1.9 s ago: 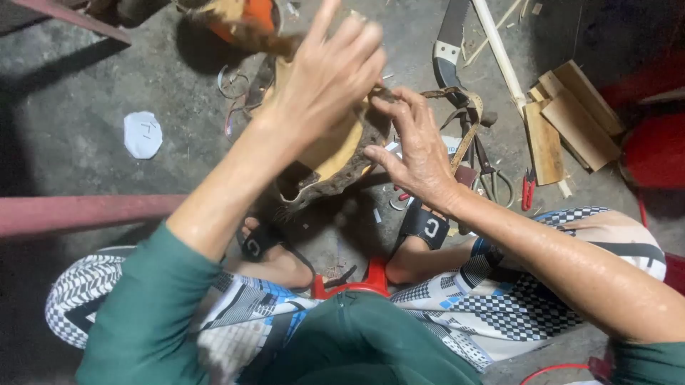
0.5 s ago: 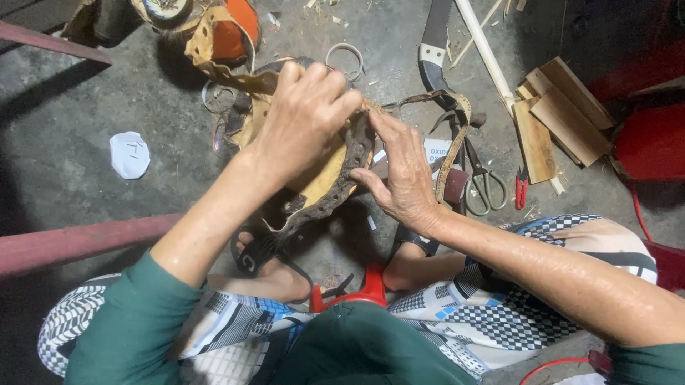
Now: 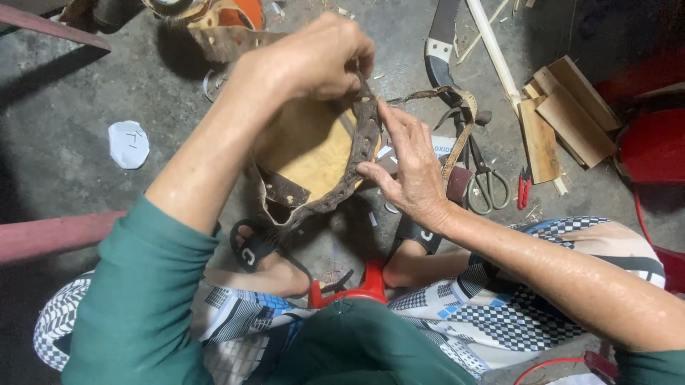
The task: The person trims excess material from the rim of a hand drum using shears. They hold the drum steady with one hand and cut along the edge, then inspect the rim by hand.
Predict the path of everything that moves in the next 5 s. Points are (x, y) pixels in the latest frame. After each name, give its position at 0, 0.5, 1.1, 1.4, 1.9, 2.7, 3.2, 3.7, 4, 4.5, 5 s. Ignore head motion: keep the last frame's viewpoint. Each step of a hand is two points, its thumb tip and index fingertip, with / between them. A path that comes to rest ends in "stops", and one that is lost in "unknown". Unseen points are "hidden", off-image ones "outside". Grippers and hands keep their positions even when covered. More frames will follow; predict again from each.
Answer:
perforated brown hide strip: (362, 155) (362, 146) (360, 149) (361, 145) (361, 142) (361, 152) (362, 155) (367, 148) (370, 147) (372, 146) (365, 146)
large metal shears: (483, 175) (483, 175) (483, 175) (483, 175) (483, 175) (483, 175) (484, 175) (481, 172) (521, 173) (391, 200) (379, 203)
left hand: (351, 87)/(360, 82) (362, 88)/(368, 79) (356, 83)/(366, 79) (362, 81)/(368, 80) (355, 95)/(367, 78) (361, 96)/(365, 87) (357, 95)/(366, 86) (357, 92)/(363, 83) (355, 94)/(364, 80) (353, 88)/(366, 81) (358, 97)/(360, 84)
right hand: (356, 166)/(384, 104) (360, 165)/(377, 104) (360, 159)/(376, 99) (361, 160)/(377, 99) (361, 159)/(377, 98) (478, 53)/(483, 37) (490, 186)/(496, 182) (472, 196)/(498, 189) (498, 186)/(502, 179) (372, 195)/(367, 197) (370, 186)/(361, 208)

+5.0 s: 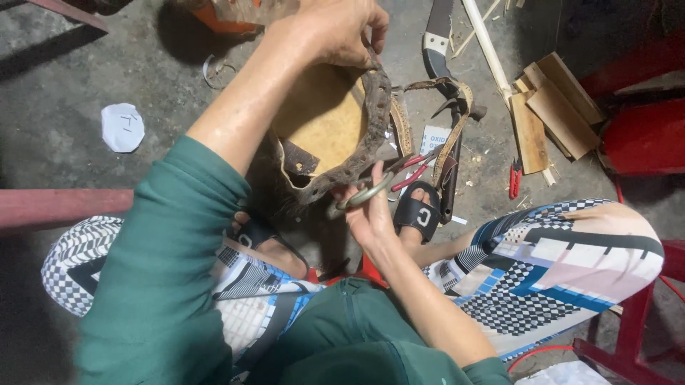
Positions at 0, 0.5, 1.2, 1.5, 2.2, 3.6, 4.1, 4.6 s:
perforated brown hide strip: (376, 120) (377, 119) (375, 113) (369, 80) (389, 124) (390, 141) (392, 147) (396, 160)
large metal shears: (385, 180) (393, 172) (439, 158) (432, 174) (334, 233) (347, 215) (353, 222) (367, 224)
left hand: (371, 71)/(374, 57) (370, 63)/(371, 44) (335, 44)/(336, 53) (266, 34)/(269, 49) (265, 136)/(269, 145) (301, 165)/(300, 162) (307, 168)/(305, 170) (318, 178)/(314, 183)
right hand: (377, 163)/(368, 185) (379, 162)/(370, 174) (422, 165)/(404, 160) (448, 249)/(384, 186) (330, 299)/(305, 242) (334, 267)/(319, 215) (344, 277)/(325, 208) (361, 250)/(343, 232)

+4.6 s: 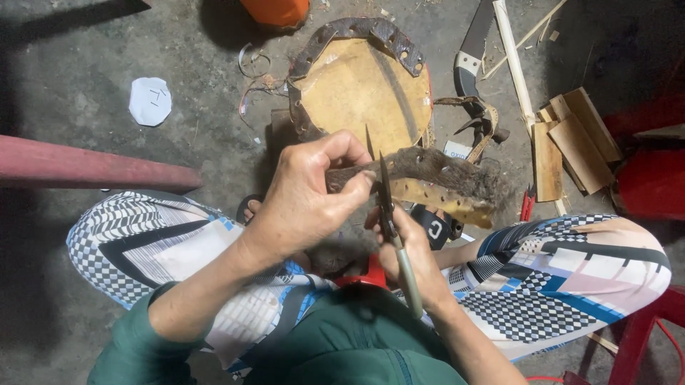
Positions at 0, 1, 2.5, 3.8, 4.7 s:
perforated brown hide strip: (437, 167) (433, 184) (431, 182) (401, 166) (388, 142)
large metal shears: (391, 227) (391, 231) (399, 231) (453, 168) (520, 76)
left hand: (368, 172)/(364, 177) (378, 187)/(374, 191) (387, 204)/(390, 205) (154, 55)/outside (359, 178)/(356, 165)
right hand: (387, 250)/(370, 231) (372, 254)/(366, 230) (378, 230)/(387, 245) (402, 180)/(415, 179) (470, 81)/(484, 88)

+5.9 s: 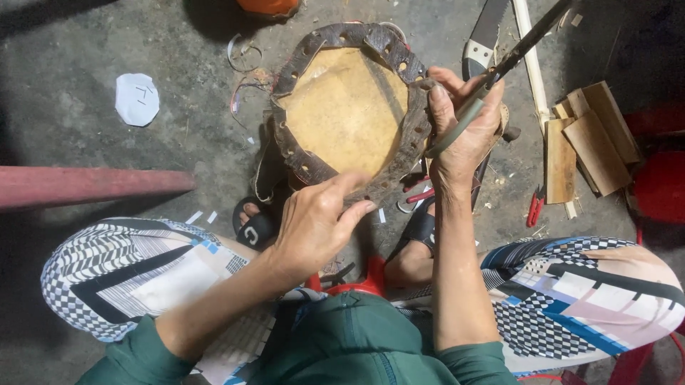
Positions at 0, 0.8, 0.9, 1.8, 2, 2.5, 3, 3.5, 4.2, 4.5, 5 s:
perforated brown hide strip: (405, 155) (417, 128) (417, 125) stops
large metal shears: (492, 80) (487, 75) (487, 75) (489, 73) (493, 73) (490, 79) (488, 80) (488, 73) (481, 69) (464, 101) (465, 105)
left hand: (370, 203)/(365, 177) (393, 199)/(405, 148) (377, 194)/(411, 151) (395, 194)/(423, 142) (385, 192)/(419, 149) (389, 186)/(422, 152) (399, 187)/(426, 154) (402, 186)/(423, 155) (400, 193)/(424, 153) (401, 195)/(423, 153) (396, 196)/(411, 163)
right hand: (434, 85)/(460, 88) (438, 85)/(459, 76) (438, 84)/(460, 81) (436, 87)/(460, 89) (440, 87)/(460, 91) (439, 85)/(461, 91) (444, 83)/(462, 86) (435, 84)/(457, 86) (436, 87)/(459, 81) (425, 137)/(444, 121) (422, 135)/(447, 121)

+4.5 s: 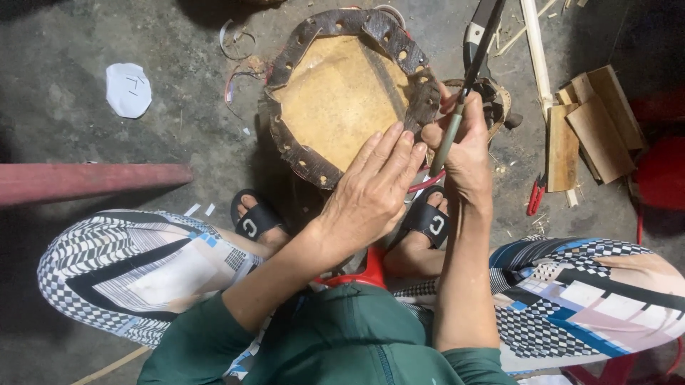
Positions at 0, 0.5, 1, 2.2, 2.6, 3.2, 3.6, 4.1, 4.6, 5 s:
perforated brown hide strip: (421, 109) (420, 112) (408, 148) (395, 160) (393, 158) (394, 159) (400, 155) stops
large metal shears: (467, 91) (467, 95) (459, 101) (453, 99) (450, 96) (452, 100) (456, 96) (457, 99) (459, 98) (470, 116)
left hand: (400, 188)/(423, 145) (395, 189)/(410, 156) (365, 169)/(372, 154) (337, 197)/(337, 172) (338, 197)/(338, 173) (386, 125)/(382, 97) (435, 63)/(411, 71) (439, 68)/(422, 57) (418, 79)/(423, 40) (420, 79)/(422, 52)
right hand: (425, 129)/(445, 112) (422, 127)/(448, 112) (413, 137)/(441, 124) (409, 133)/(436, 125) (407, 133)/(435, 121) (410, 133)/(439, 127) (410, 138)/(436, 126) (409, 138)/(437, 132) (408, 133)/(437, 132) (414, 141)/(433, 131)

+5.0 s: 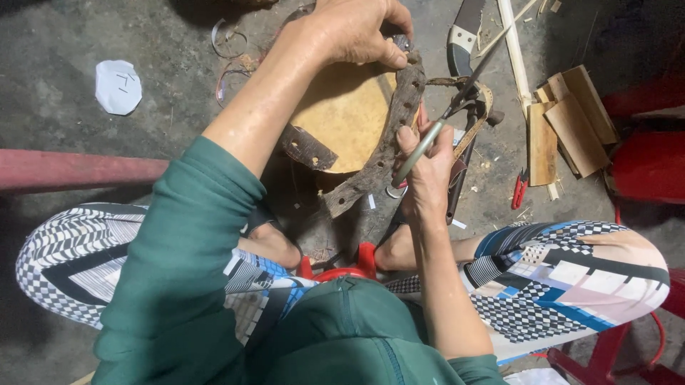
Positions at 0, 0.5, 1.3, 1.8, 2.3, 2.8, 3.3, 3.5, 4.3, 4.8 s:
hand drum with tan skin head: (340, 96) (340, 96) (340, 96) (340, 96) (336, 97) (342, 121) (344, 111) (346, 106) (341, 105) (338, 105)
perforated brown hide strip: (390, 144) (393, 140) (391, 141) (393, 139) (400, 122) (408, 97) (409, 71) (406, 63) stops
large metal shears: (455, 103) (445, 136) (408, 175) (416, 154) (424, 132) (433, 110) (427, 69) (430, 60) (474, 68) (478, 64)
left hand: (406, 69)/(407, 43) (406, 67)/(410, 38) (400, 66)/(409, 40) (404, 68)/(410, 38) (383, 42)/(377, 23) (335, 47)/(316, 29) (323, 39)/(300, 33) (323, 38)/(313, 45) (324, 37)/(334, 9) (322, 34)/(337, 8)
right hand: (402, 128)/(419, 120) (388, 154)/(412, 154) (395, 166)/(380, 175) (378, 168)/(369, 175) (389, 164)/(384, 180) (419, 144)/(408, 135) (420, 108)/(415, 111) (421, 99)/(421, 105) (417, 106)/(447, 101) (422, 105)/(450, 89)

